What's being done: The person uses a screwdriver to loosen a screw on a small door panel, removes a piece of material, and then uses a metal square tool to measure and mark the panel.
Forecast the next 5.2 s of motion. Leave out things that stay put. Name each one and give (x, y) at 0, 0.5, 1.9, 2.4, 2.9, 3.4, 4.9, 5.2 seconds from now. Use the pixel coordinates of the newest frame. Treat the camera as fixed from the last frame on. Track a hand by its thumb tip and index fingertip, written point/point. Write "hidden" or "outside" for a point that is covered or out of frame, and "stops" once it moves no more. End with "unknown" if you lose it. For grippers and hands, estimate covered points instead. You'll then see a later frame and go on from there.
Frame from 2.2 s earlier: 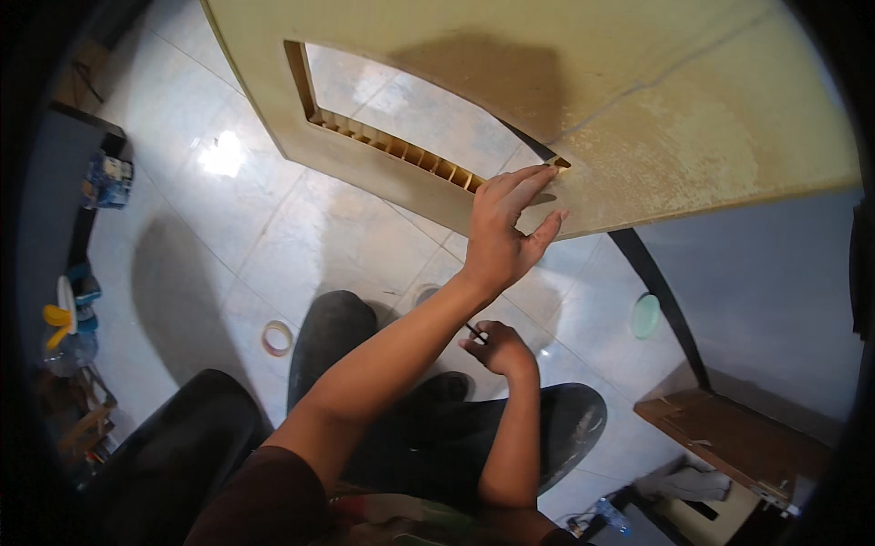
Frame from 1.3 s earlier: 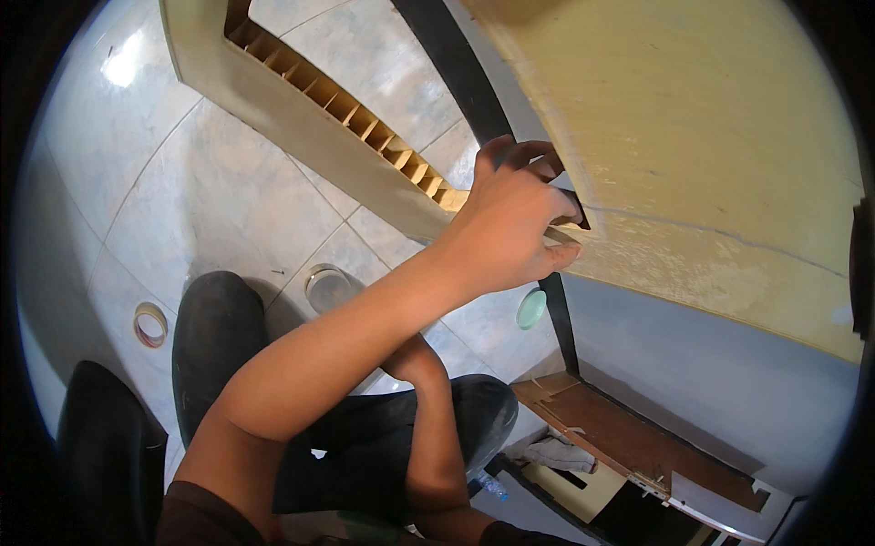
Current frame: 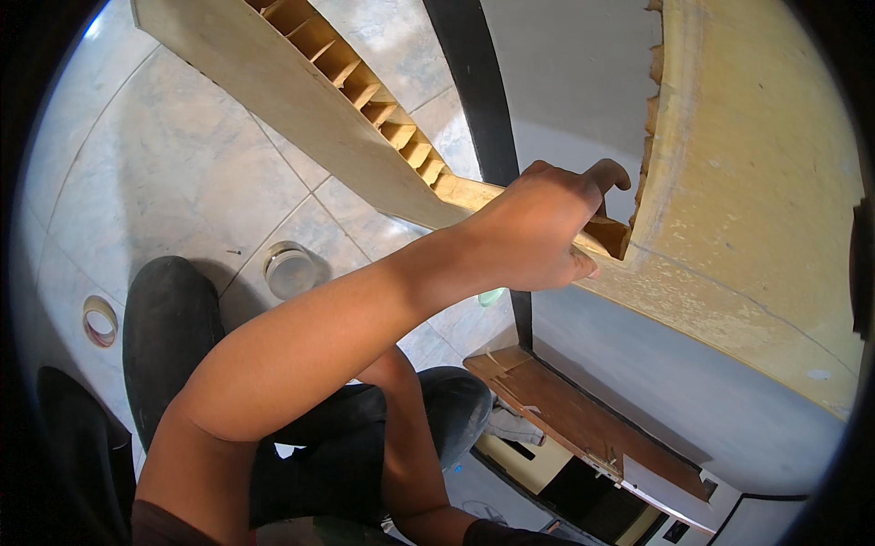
red and black screwdriver: hidden hidden hidden (335, 336) (351, 295) (327, 297) (320, 305) (320, 305)
left hand: (592, 269)/(593, 208) (588, 262)/(589, 215) (575, 257)/(573, 249) (578, 249)/(576, 209) (274, 320)/(262, 296) (107, 339)/(84, 326) (254, 484)/(162, 395) (301, 520)/(226, 459)
right hand: (322, 343)/(321, 310) (326, 344)/(325, 315) (324, 343)/(330, 315) (325, 353)/(337, 324) (340, 316)/(343, 302) (327, 292)/(338, 282) (318, 382)/(340, 292) (203, 469)/(169, 402)

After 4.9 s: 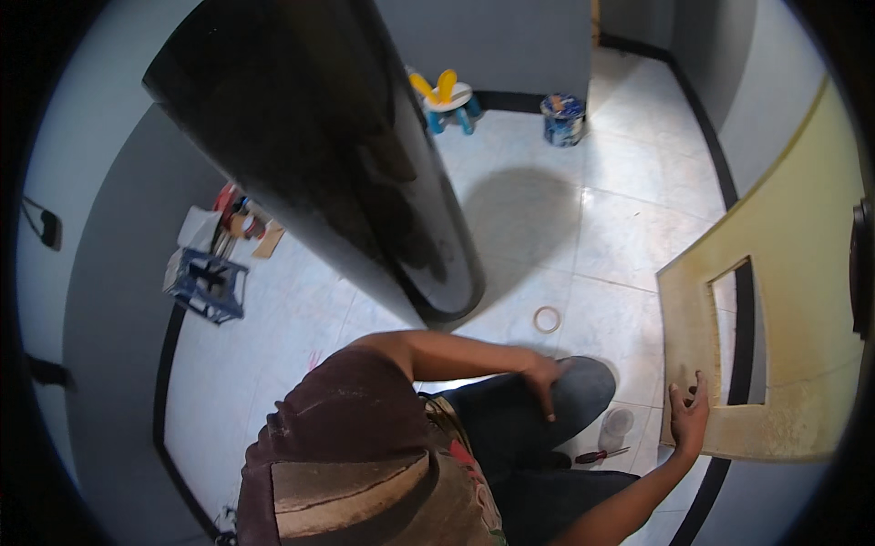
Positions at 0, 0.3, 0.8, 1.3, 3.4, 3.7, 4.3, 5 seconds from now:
left hand: (547, 418)/(572, 361) (513, 459)/(560, 399) (345, 474)/(336, 434) (185, 347)/(193, 353) outside outside unknown
right hand: (670, 390)/(697, 371) (606, 368)/(620, 353) (458, 521)/(512, 439) (186, 150)/(268, 24) outside outside outside outside

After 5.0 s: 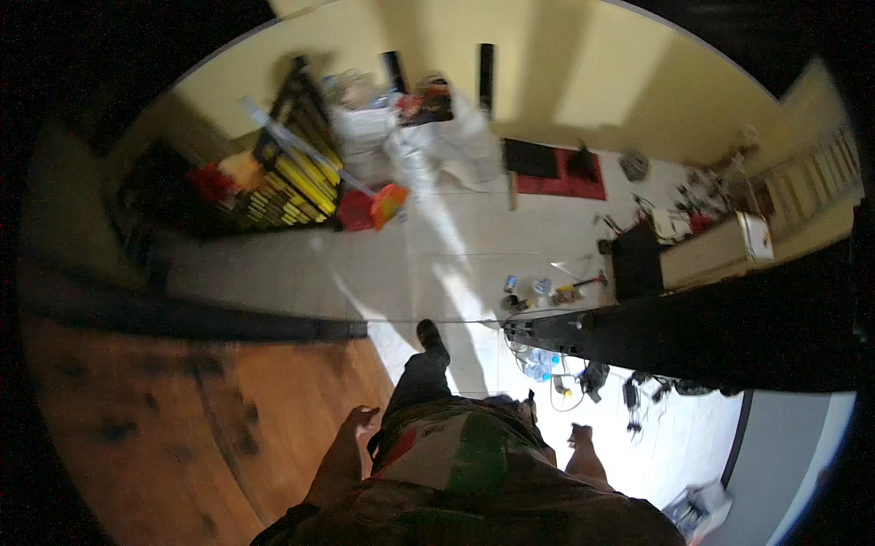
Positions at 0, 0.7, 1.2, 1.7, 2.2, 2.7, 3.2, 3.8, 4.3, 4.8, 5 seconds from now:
metal triangle square: hidden (562, 276) (562, 276) (562, 276) (562, 276) (566, 278) (564, 263) (595, 183) (566, 199) (446, 353) (462, 427)
left hand: (382, 411)/(376, 411) (396, 210)/(393, 204) (386, 196)/(382, 199) (492, 139)/(487, 144) (470, 158)/(467, 156) (502, 196)/(506, 186) (500, 196)/(504, 187) (569, 166)/(552, 188) (578, 176)/(589, 207) (469, 331)/(484, 363) (490, 408)/(504, 435)
right hand: (568, 421)/(571, 423) (478, 334)/(483, 336) (520, 287)/(521, 297) (494, 262)/(489, 265) (537, 266)/(531, 273) (567, 287)/(574, 289) (565, 268)/(570, 269) (575, 189)/(590, 185) (514, 203)/(529, 192) (386, 353)/(405, 362) (411, 414)/(423, 417)

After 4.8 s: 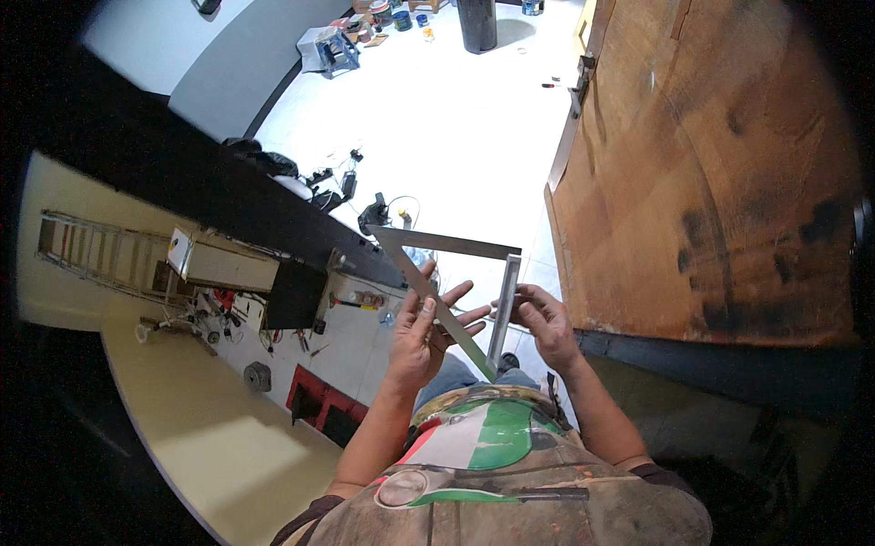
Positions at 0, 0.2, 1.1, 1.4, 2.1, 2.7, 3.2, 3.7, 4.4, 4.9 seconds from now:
metal triangle square: (461, 287) (476, 187) outside (538, 1) outside outside outside (583, 25) (587, 30) (587, 23)
left hand: (430, 298)/(430, 264) (436, 219)/(435, 189) (497, 3)/(500, 8) outside outside outside (534, 5)/(531, 9) (586, 20)/(590, 14) (591, 24)/(592, 10) (592, 26)/(592, 12)
right hand: (521, 306)/(508, 292) (514, 237)/(506, 231) (544, 40)/(541, 42) (559, 31)/(554, 33) (572, 11)/(572, 16) outside (572, 7)/(572, 9) (590, 31)/(591, 34) (593, 36)/(594, 39) (596, 37)/(596, 39)

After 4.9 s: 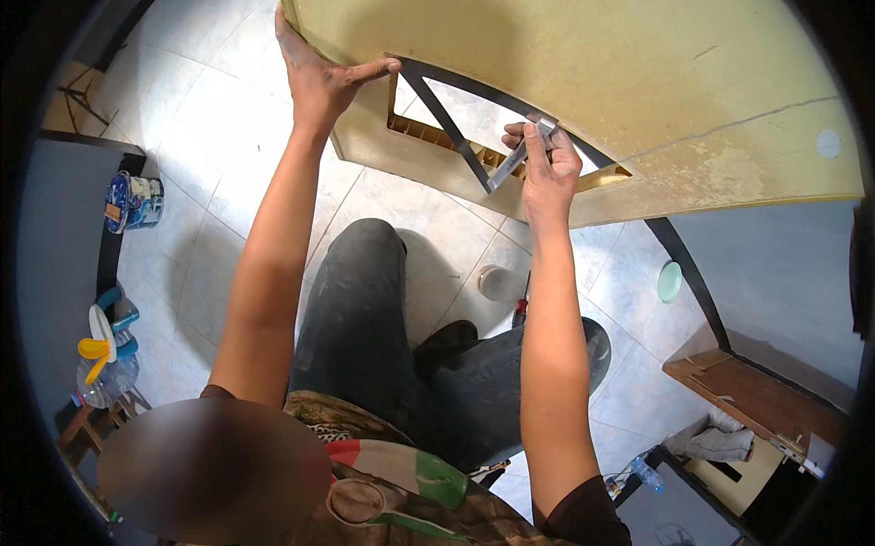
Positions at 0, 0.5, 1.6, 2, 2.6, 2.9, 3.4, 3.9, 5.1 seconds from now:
metal triangle square: (479, 120) (476, 122) (471, 128) (506, 155) (570, 180) (567, 171) stops
left hand: (403, 65)/(295, 4) (400, 72)/(296, 13) (391, 77)/(396, 75) (419, 104)/(424, 100) (504, 129)/(503, 127) (496, 116)/(498, 112) (522, 110)/(524, 100) (526, 109)/(523, 99) (531, 113)/(522, 107)
right hand: (531, 124)/(521, 124) (532, 125)/(525, 124) (532, 126)/(521, 126) (554, 156)/(545, 155) (612, 183)/(622, 195) (613, 176)/(620, 188) (612, 170)/(619, 183) (615, 173)/(621, 186) (625, 185)/(622, 189)

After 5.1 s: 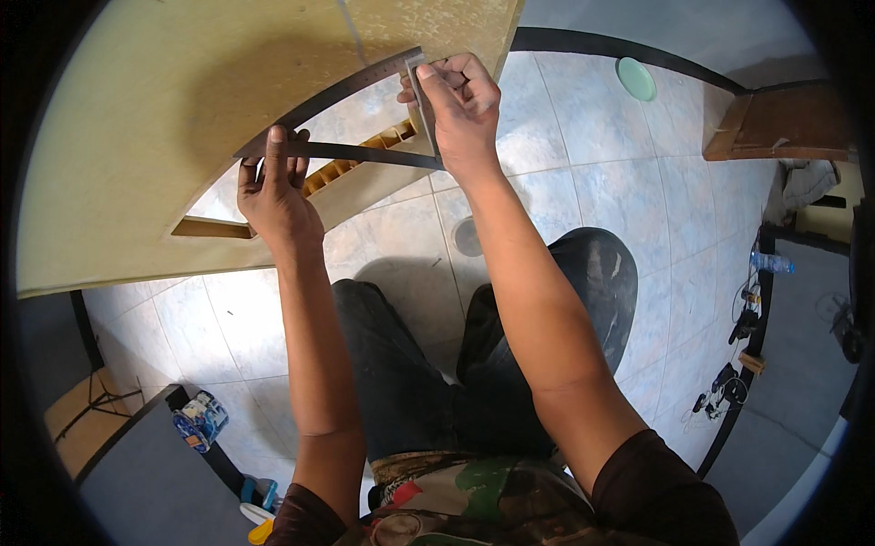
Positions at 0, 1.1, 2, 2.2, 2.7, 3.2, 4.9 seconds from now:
left hand: (274, 136)/(273, 135) (263, 145)/(264, 135) (260, 146)/(259, 151) (266, 147)/(264, 148) (269, 151)/(266, 144) (269, 152)/(267, 144) (264, 154)/(260, 151)
right hand: (425, 68)/(430, 74) (438, 62)/(446, 69) (439, 64)/(446, 66) (441, 64)/(448, 67) (440, 63)/(447, 67) (440, 65)/(448, 67) (438, 69)/(442, 87)

